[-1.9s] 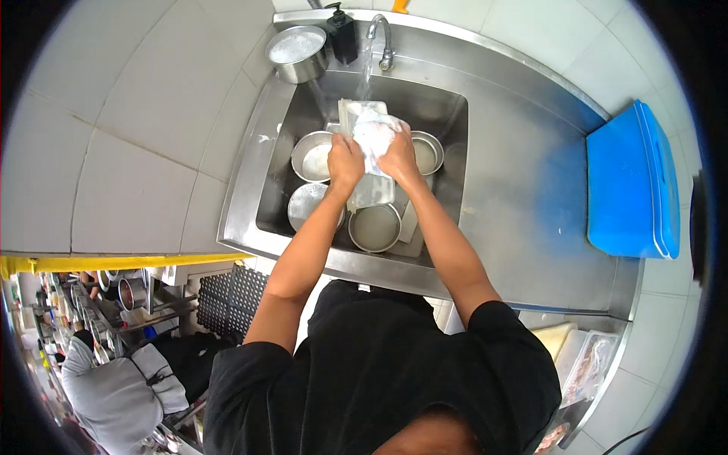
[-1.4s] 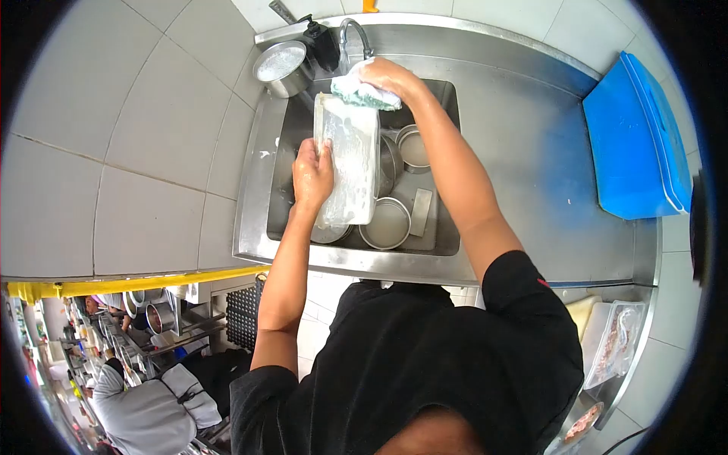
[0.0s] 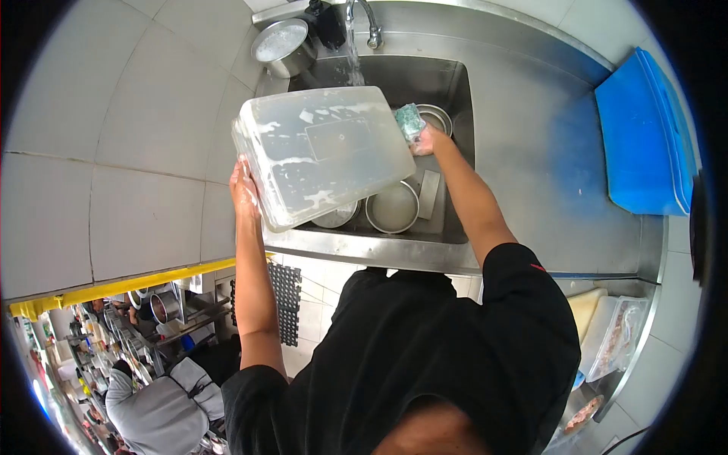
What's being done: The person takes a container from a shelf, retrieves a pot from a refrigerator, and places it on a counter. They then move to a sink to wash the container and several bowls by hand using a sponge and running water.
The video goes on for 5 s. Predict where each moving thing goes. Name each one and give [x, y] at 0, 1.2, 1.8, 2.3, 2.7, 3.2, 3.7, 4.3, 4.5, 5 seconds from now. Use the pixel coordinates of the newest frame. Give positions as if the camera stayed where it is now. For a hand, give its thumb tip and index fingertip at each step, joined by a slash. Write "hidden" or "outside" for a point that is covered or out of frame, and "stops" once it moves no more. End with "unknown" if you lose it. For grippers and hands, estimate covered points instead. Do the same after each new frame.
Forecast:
clear plastic container: [325, 152] [339, 120] [350, 139] [355, 137] [353, 149] [372, 115] [375, 129] [342, 132] [350, 119] [360, 109]
soapy white cloth with green sponge: [409, 123] [361, 158] [331, 99] [393, 153] [404, 103] [420, 140] [359, 72] [272, 42] stops
left hand: [239, 158]/[251, 153] [290, 141]/[299, 139] [295, 124]/[305, 128] [302, 128]/[312, 131] [293, 137]/[304, 139] [344, 70]/[347, 76] [353, 74]/[355, 73] [318, 106]/[318, 95] [319, 94]/[319, 85] [337, 73]/[342, 68]
right hand: [405, 116]/[398, 126] [358, 158]/[366, 137] [337, 103]/[329, 92] [389, 148]/[387, 133] [397, 99]/[399, 98] [422, 139]/[418, 122] [347, 76]/[336, 53] [273, 39]/[272, 31] [305, 45]/[304, 46] [333, 73]/[332, 76]

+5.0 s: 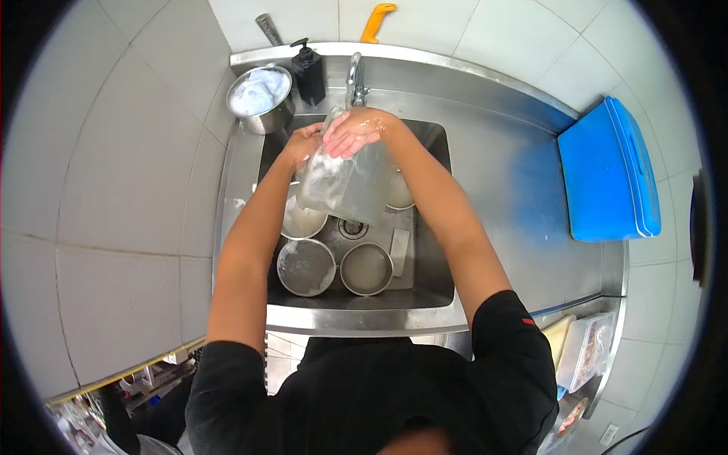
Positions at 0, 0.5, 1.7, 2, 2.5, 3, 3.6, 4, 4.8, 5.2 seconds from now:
clear plastic container: [348, 176] [347, 181] [351, 179] [352, 180] [372, 172] [396, 188] [410, 163] [386, 176] [380, 186] [377, 184]
left hand: [327, 136]/[330, 129] [322, 140]/[324, 134] [341, 119]/[332, 122] [316, 134]/[316, 147] [328, 129]/[339, 129] [337, 114]/[359, 115] [357, 108]/[362, 108] [355, 120]/[350, 116] [358, 125]/[357, 117] [315, 104]/[350, 94]
right hand: [331, 141]/[328, 143] [324, 125]/[320, 131] [336, 146]/[333, 150] [338, 127]/[335, 129] [350, 122]/[350, 124] [382, 158]/[390, 146] [438, 243]/[447, 240] [435, 231]/[435, 230] [347, 96]/[349, 91] [326, 101]/[332, 110]

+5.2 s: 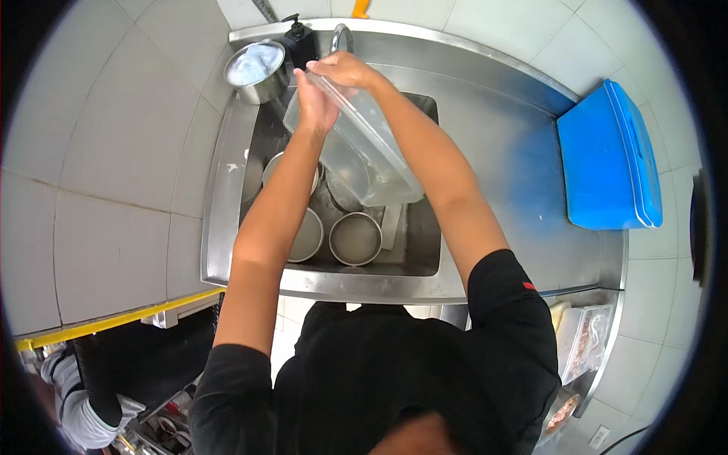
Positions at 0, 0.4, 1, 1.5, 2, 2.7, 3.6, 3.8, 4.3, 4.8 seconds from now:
clear plastic container: [359, 146] [381, 146] [314, 129] [298, 154] [318, 196] [383, 163] [359, 154] [353, 150] [328, 158] [358, 154]
left hand: [299, 69]/[333, 61] [331, 65]/[346, 62] [262, 96]/[279, 91] [214, 161]/[225, 146] [218, 216]/[225, 193] [308, 139]/[330, 149] [343, 143]/[328, 114] [333, 148]/[318, 130] [271, 147]/[265, 153] [296, 166]/[296, 168]
right hand: [309, 66]/[318, 76] [347, 65]/[349, 68] [326, 69]/[321, 79] [337, 122]/[340, 130] [379, 157]/[359, 174] [437, 118]/[452, 110] [336, 96]/[336, 89] [317, 105]/[314, 101] [372, 130]/[376, 126] [422, 129]/[425, 129]

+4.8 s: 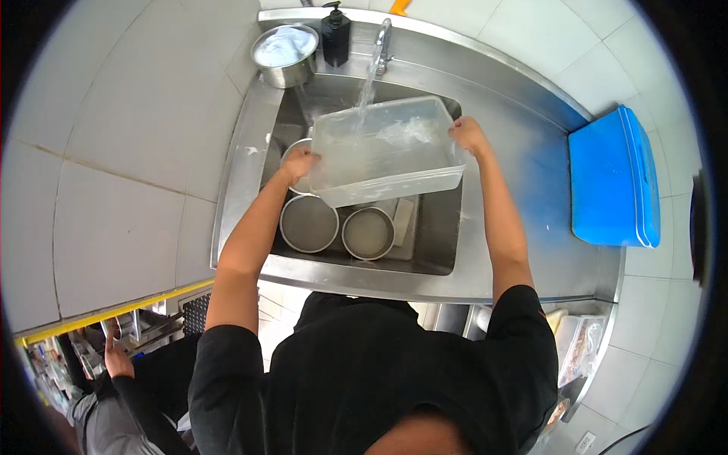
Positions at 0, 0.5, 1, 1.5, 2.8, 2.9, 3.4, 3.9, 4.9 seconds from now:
clear plastic container: [384, 150] [406, 124] [414, 137] [372, 154] [341, 140] [344, 138] [359, 135] [348, 129] [314, 162]
left hand: [320, 156]/[318, 158] [346, 142]/[347, 145] [353, 152]/[353, 161] [296, 119]/[297, 125] [310, 193]/[303, 191] [315, 196]/[309, 194] [339, 199]/[341, 196] [325, 192]/[318, 187] [330, 147]/[317, 168]
right hand: [450, 133]/[452, 133] [468, 114]/[468, 100] [463, 97]/[470, 99] [439, 141]/[438, 143] [396, 98]/[401, 98] [396, 93]/[402, 94] [386, 80]/[395, 78] [389, 77]/[395, 79] [341, 139]/[341, 140]

